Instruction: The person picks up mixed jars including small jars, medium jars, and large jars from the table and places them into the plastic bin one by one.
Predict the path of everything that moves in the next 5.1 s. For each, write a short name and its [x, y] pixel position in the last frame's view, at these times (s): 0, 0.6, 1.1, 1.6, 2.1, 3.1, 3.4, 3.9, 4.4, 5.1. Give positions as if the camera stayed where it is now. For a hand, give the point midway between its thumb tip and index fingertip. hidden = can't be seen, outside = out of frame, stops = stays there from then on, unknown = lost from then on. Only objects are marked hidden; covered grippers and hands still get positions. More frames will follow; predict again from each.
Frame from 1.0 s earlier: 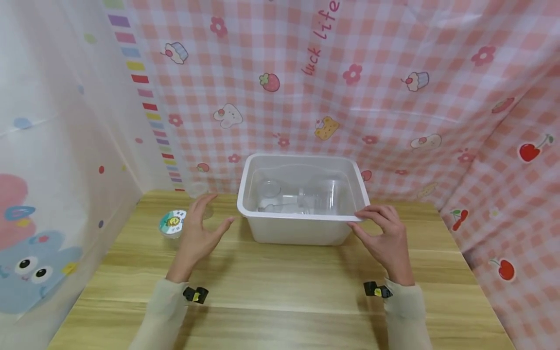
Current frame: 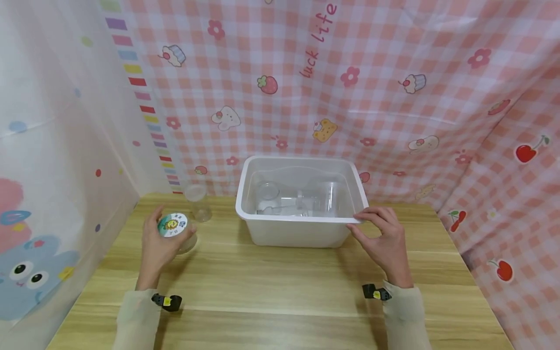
clear jar with green and white cartoon lid: [178, 230] [177, 232] [179, 229] [178, 220] [183, 210] [209, 184] [222, 178] [245, 169] [266, 165] [289, 171]
left hand: [181, 215] [176, 228] [178, 226] [179, 217] [184, 209] [209, 182] [223, 176] [247, 170] [269, 168] [289, 170]

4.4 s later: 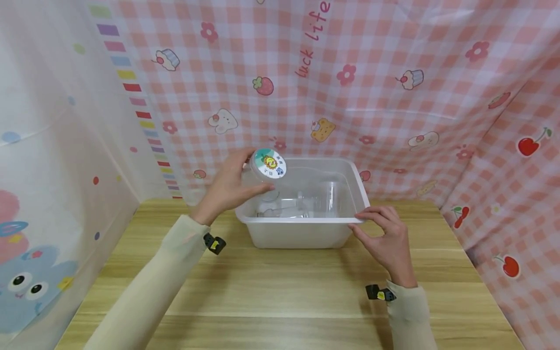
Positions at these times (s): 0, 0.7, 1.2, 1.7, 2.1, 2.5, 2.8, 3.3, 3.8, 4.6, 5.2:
clear jar with green and white cartoon lid: [263, 167] [287, 172] [294, 196] stops
left hand: [267, 170] [288, 171] [274, 164] [246, 155] [229, 158] [219, 166] [210, 174] [203, 183] [196, 192] [201, 203] [202, 202]

